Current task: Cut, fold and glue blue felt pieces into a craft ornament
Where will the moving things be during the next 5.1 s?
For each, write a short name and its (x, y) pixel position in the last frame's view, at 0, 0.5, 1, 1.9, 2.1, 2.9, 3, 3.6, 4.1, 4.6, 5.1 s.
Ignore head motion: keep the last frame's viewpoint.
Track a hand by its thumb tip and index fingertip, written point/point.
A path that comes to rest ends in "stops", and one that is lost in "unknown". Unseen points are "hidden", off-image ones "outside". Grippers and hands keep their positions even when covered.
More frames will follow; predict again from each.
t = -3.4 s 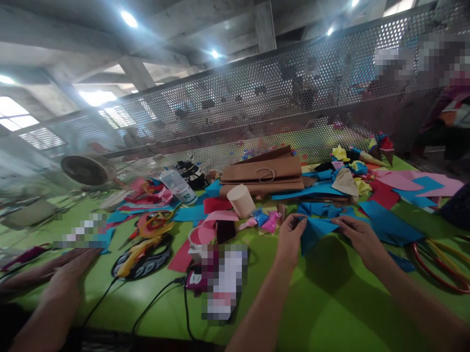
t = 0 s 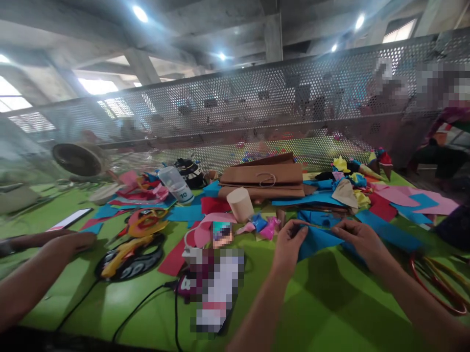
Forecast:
folded blue felt piece: (316, 240) (315, 244) (316, 245) (314, 245) (312, 244) (312, 245) (313, 245) (320, 240) (325, 248) (327, 250) (332, 244)
left hand: (308, 228)/(306, 227) (311, 230)/(308, 228) (314, 232)/(310, 230) (313, 231)/(307, 230) (310, 230)/(306, 229) (312, 232)/(311, 232) (313, 234)/(313, 233) (320, 238)/(312, 241) (319, 239)/(321, 241) (320, 246)/(322, 245) (321, 239)/(320, 247)
right hand: (331, 228)/(335, 237) (335, 233)/(333, 238) (330, 233)/(330, 239) (330, 233)/(332, 241) (334, 229)/(332, 238) (330, 233)/(332, 236) (330, 231)/(330, 229) (328, 234)/(330, 237) (325, 238)/(325, 237) (324, 239)/(324, 236) (335, 228)/(335, 228)

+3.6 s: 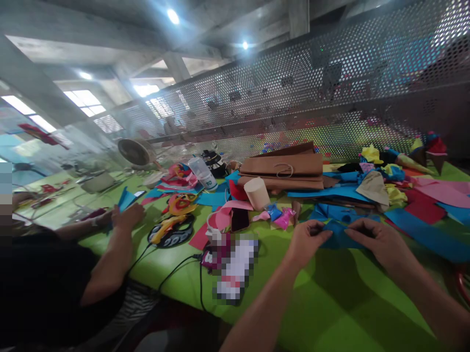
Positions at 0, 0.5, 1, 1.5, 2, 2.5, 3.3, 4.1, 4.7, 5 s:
folded blue felt piece: (336, 235) (341, 244) (343, 245) (349, 240) (347, 234) (349, 243) (329, 243) (323, 232) (338, 232) (337, 230)
left hand: (335, 233)/(327, 235) (335, 233)/(337, 236) (335, 241)/(338, 240) (337, 234)/(336, 242) (326, 225)/(325, 230) (332, 232)/(336, 230) (328, 225)/(326, 229) (313, 215)/(314, 217) (329, 226)/(324, 222) (330, 224)/(330, 227)
right hand: (345, 229)/(348, 233) (341, 233)/(342, 232) (340, 234)/(341, 231) (354, 224)/(355, 224) (355, 221)/(356, 221) (349, 227)/(349, 228) (335, 237)/(337, 242) (342, 231)/(343, 237) (345, 230)/(347, 232) (341, 230)/(344, 231)

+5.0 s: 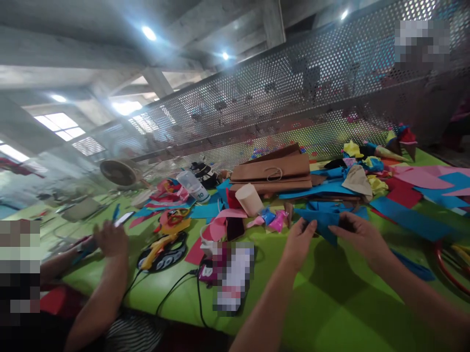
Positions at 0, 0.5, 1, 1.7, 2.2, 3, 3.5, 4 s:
folded blue felt piece: (325, 225) (324, 231) (323, 235) (320, 236) (330, 245) (333, 248) (334, 246) (332, 244)
left hand: (319, 220)/(320, 223) (321, 224)/(321, 229) (322, 226)/(321, 226) (316, 221)/(318, 228) (328, 233)/(331, 240) (328, 238)/(331, 240) (329, 238)/(329, 245) (328, 237)/(329, 244)

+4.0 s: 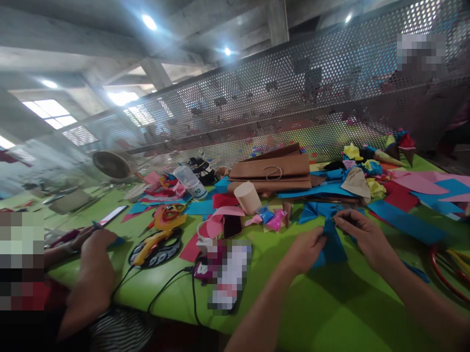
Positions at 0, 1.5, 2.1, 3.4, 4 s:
folded blue felt piece: (331, 245) (331, 239) (324, 231) (332, 212) (332, 211)
left hand: (327, 238)/(327, 245) (323, 233)/(320, 242) (316, 225)/(312, 236) (305, 214)/(309, 225) (305, 214)/(307, 222)
right hand: (334, 220)/(334, 221) (330, 224)/(336, 228) (327, 228)/(340, 237) (339, 216)/(342, 215) (335, 220)/(339, 222)

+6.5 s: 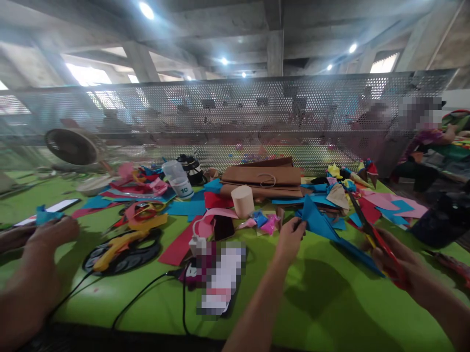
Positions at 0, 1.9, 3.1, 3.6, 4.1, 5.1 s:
folded blue felt piece: (316, 219) (304, 218) (305, 218) (305, 218) (305, 219) (310, 223)
large red-handled scissors: (373, 237) hidden (352, 257) stops

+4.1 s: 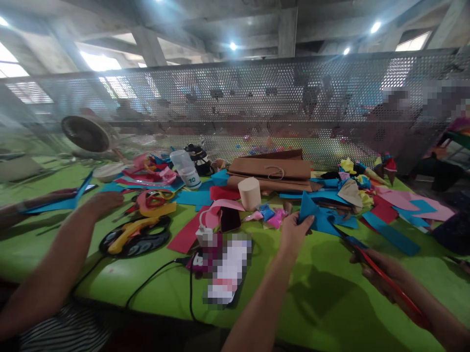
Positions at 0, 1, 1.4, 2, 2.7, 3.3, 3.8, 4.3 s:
folded blue felt piece: (315, 215) (321, 220) (324, 224) (327, 227) (333, 233) (336, 236) stops
left hand: (316, 215)/(312, 221) (324, 220)/(319, 225) (327, 225)/(321, 230) (331, 227)/(324, 233) (336, 232)/(330, 236) (330, 224)/(326, 222) unknown
right hand: (357, 265)/(351, 261) (355, 261)/(348, 256) (356, 266)/(349, 247) (351, 263)/(346, 248) (350, 260)/(346, 245) (351, 259)/(346, 245) (354, 261)/(348, 243) (359, 259)/(352, 243)

